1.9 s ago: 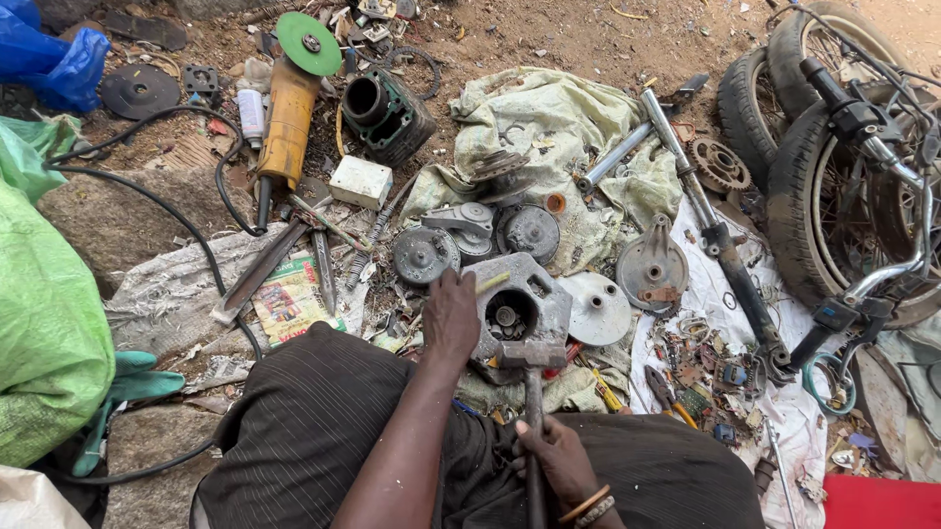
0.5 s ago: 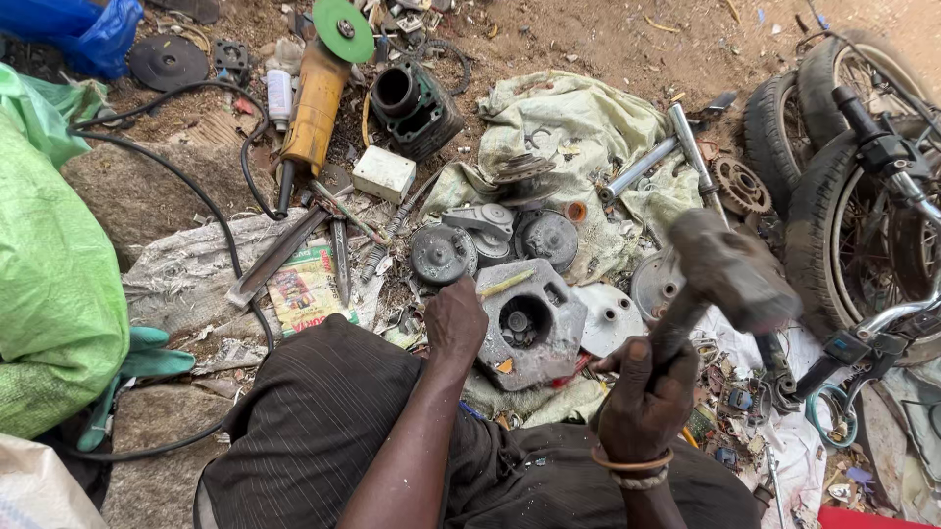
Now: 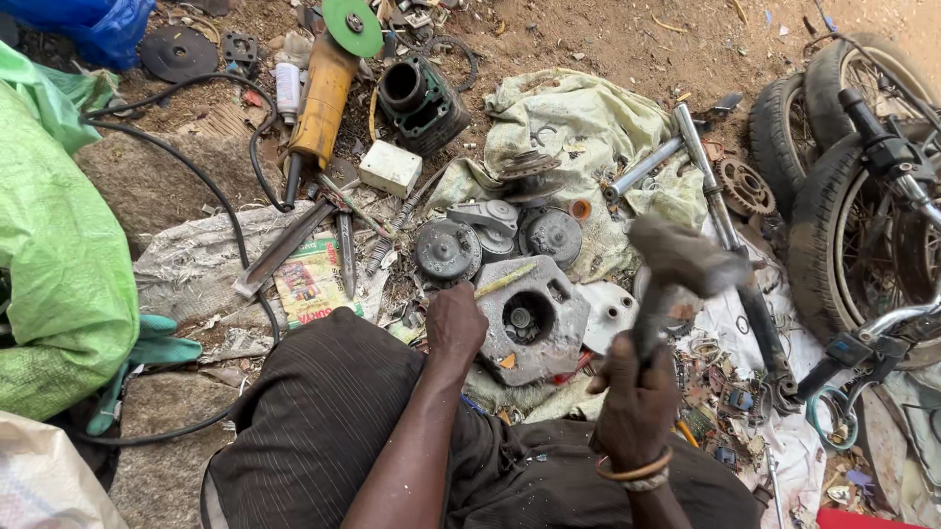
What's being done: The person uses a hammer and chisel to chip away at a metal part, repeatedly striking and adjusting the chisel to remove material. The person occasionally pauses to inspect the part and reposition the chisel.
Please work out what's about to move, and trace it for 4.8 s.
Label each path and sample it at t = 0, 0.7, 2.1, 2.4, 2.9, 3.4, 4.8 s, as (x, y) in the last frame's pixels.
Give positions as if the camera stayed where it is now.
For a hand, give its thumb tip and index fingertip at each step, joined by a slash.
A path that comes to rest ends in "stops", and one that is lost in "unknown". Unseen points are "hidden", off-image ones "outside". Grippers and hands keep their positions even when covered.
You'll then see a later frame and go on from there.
heavy steel hammer: (669, 279) (743, 320) (639, 296) (698, 304) (729, 295) (737, 294) (591, 287)
right hand: (625, 347)/(618, 357) (628, 351)/(614, 355) (613, 356)/(603, 381) (621, 335)/(614, 342) (634, 343)/(624, 345) (647, 356)/(635, 355) (582, 334)/(577, 364)

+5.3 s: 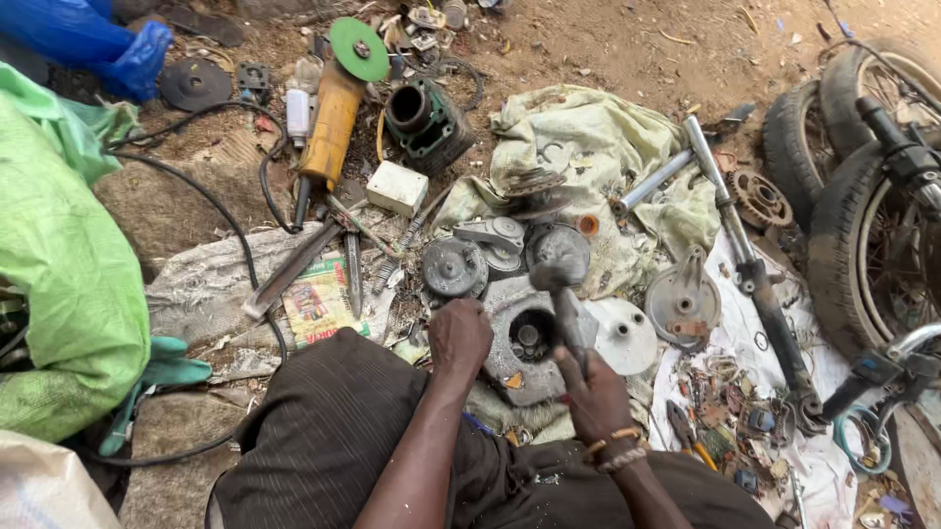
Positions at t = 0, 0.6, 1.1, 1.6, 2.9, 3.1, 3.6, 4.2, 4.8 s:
heavy steel hammer: (562, 287) (573, 281) (548, 341) (557, 400) (563, 379) (629, 317) (647, 283) (654, 292) (534, 313)
thin metal rod (chisel): (506, 301) (505, 291) (504, 279) (503, 290) (504, 302) (504, 299) (505, 287) (504, 298) (495, 298)
left hand: (479, 306)/(478, 300) (476, 302)/(473, 295) (482, 305)/(474, 297) (490, 304)/(484, 300) (478, 319)/(470, 321) (463, 316)/(469, 325) (459, 315)/(466, 323) (468, 315)/(471, 321) (480, 314)/(476, 320)
right hand: (562, 337)/(569, 362) (577, 357)/(585, 377) (549, 399)/(554, 428) (559, 443)/(548, 475) (558, 435)/(549, 459) (600, 398)/(599, 408) (615, 370)/(609, 390) (591, 354)/(591, 368) (536, 366)/(541, 386)

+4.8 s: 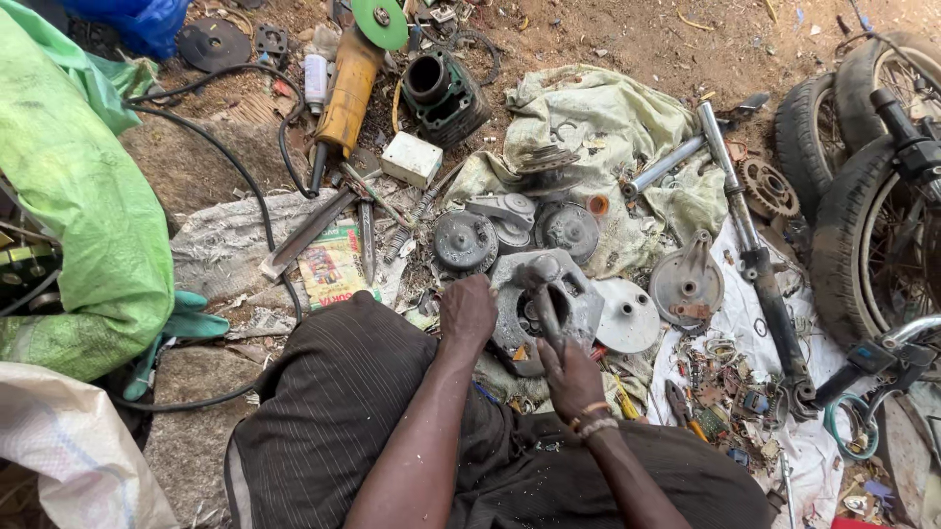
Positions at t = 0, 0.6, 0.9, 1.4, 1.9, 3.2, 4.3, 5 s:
heavy steel hammer: (543, 294) (574, 376) (591, 346) (590, 282) (612, 293) (627, 277) (540, 296) (549, 329)
thin metal rod (chisel): (504, 279) (520, 279) (523, 280) (521, 280) (517, 276) (513, 269) (504, 285) (511, 274)
left hand: (490, 295)/(486, 301) (489, 299)/(485, 286) (486, 290)/(493, 291) (484, 288)/(489, 303) (483, 284)/(481, 273) (479, 284)/(468, 250) (477, 297)/(478, 263) (501, 301)/(484, 289)
right hand: (543, 344)/(547, 364) (563, 416)/(555, 440) (575, 399)/(566, 421) (571, 343)/(572, 362) (571, 345)/(576, 354) (581, 329)/(584, 344) (543, 337)/(552, 356) (547, 386)/(551, 412)

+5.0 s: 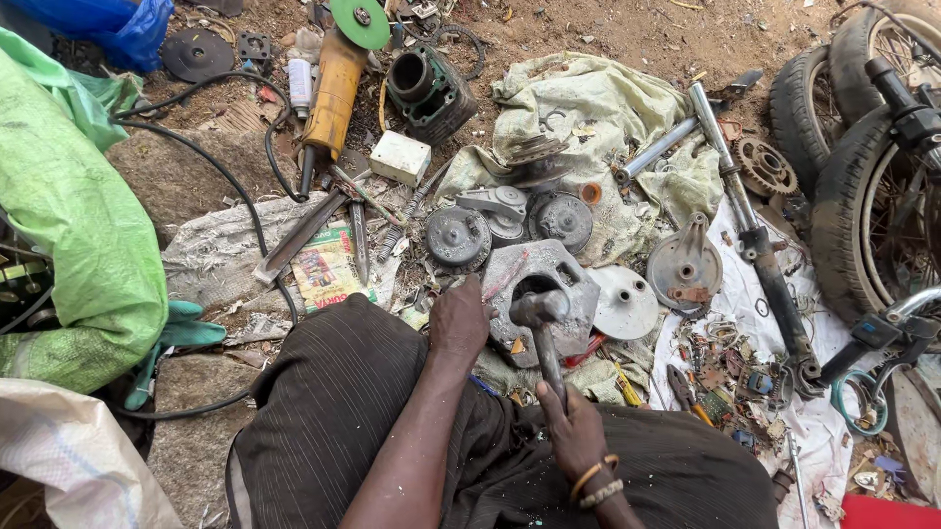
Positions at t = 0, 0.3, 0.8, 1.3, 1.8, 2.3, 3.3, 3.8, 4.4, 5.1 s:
heavy steel hammer: (543, 332) (554, 370) (567, 382) (551, 369) (559, 373) stops
thin metal rod (chisel): (503, 279) (508, 281) (509, 227) (509, 244) (529, 250) (525, 251) (549, 262) (552, 249) (570, 249) (539, 300)
left hand: (495, 307)/(477, 295) (478, 300)/(476, 309) (505, 242)/(501, 240) (503, 243)/(509, 238) (428, 163)/(399, 132) (408, 154)/(389, 135) (403, 155)/(388, 140) (406, 154)/(390, 140) (403, 147)/(387, 127) (409, 154)/(393, 135)
right hand: (544, 389)/(550, 415) (551, 414)/(544, 434) (563, 417)/(553, 442) (540, 337)/(559, 311) (543, 250)/(550, 239) (544, 264)/(554, 258) (568, 266)/(574, 266) (577, 265)/(581, 268) (582, 256)/(582, 263) (563, 299)/(562, 293)

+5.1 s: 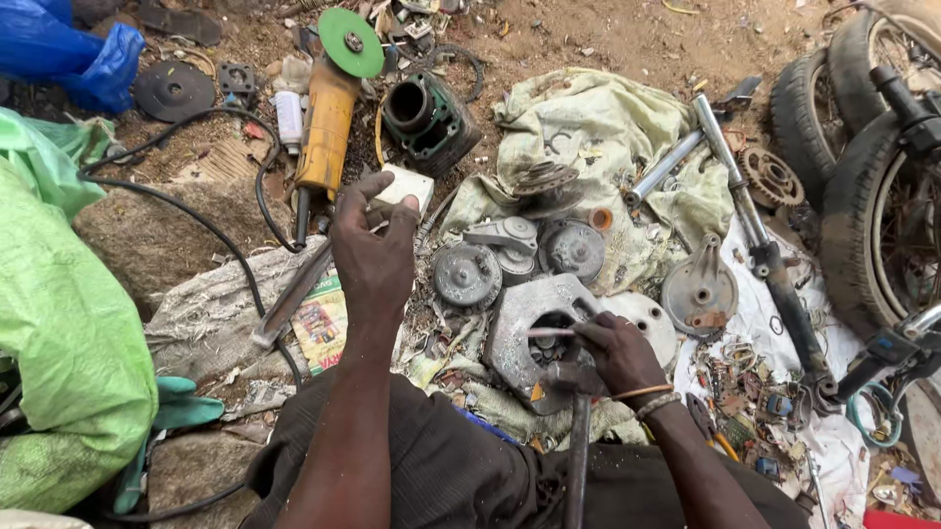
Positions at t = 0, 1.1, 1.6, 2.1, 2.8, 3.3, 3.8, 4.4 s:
thin metal rod (chisel): (553, 332) (592, 301) (532, 310) (569, 285) (541, 296) (569, 288) (574, 292) (548, 305)
left hand: (413, 197)/(392, 175) (415, 206)/(397, 186) (417, 209)/(398, 190) (427, 211)/(407, 193) (539, 301)/(536, 290) (444, 269)/(433, 250) (541, 312)/(522, 291) (550, 326)/(546, 304)
right hand: (580, 331)/(576, 323) (602, 322)/(607, 324) (567, 318)/(573, 324) (589, 300)/(585, 309) (542, 321)/(546, 304) (570, 280)/(574, 277) (566, 303)/(566, 294) (566, 302)/(553, 302)

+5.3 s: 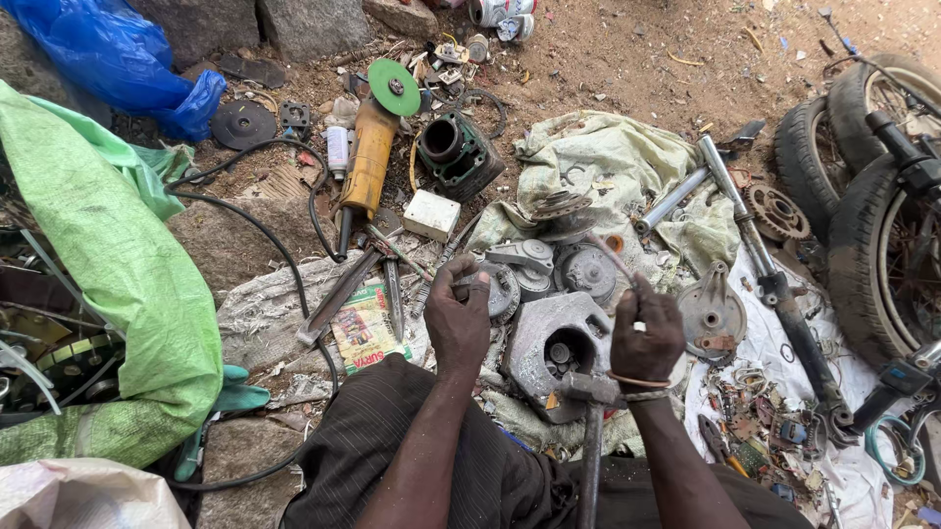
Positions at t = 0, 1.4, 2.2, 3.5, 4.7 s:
heavy steel hammer: (593, 417) (610, 368) (606, 319) (663, 298) (632, 297)
thin metal rod (chisel): (613, 260) (530, 320) (532, 327) (532, 329) (537, 317)
left hand: (483, 279)/(473, 268) (496, 329)/(498, 334) (512, 334)/(505, 340) (506, 338)/(501, 342) (499, 334)/(502, 343)
right hand: (627, 295)/(633, 279) (594, 409)/(592, 402) (583, 356)/(603, 322) (642, 365)/(676, 330) (628, 369)/(656, 335)

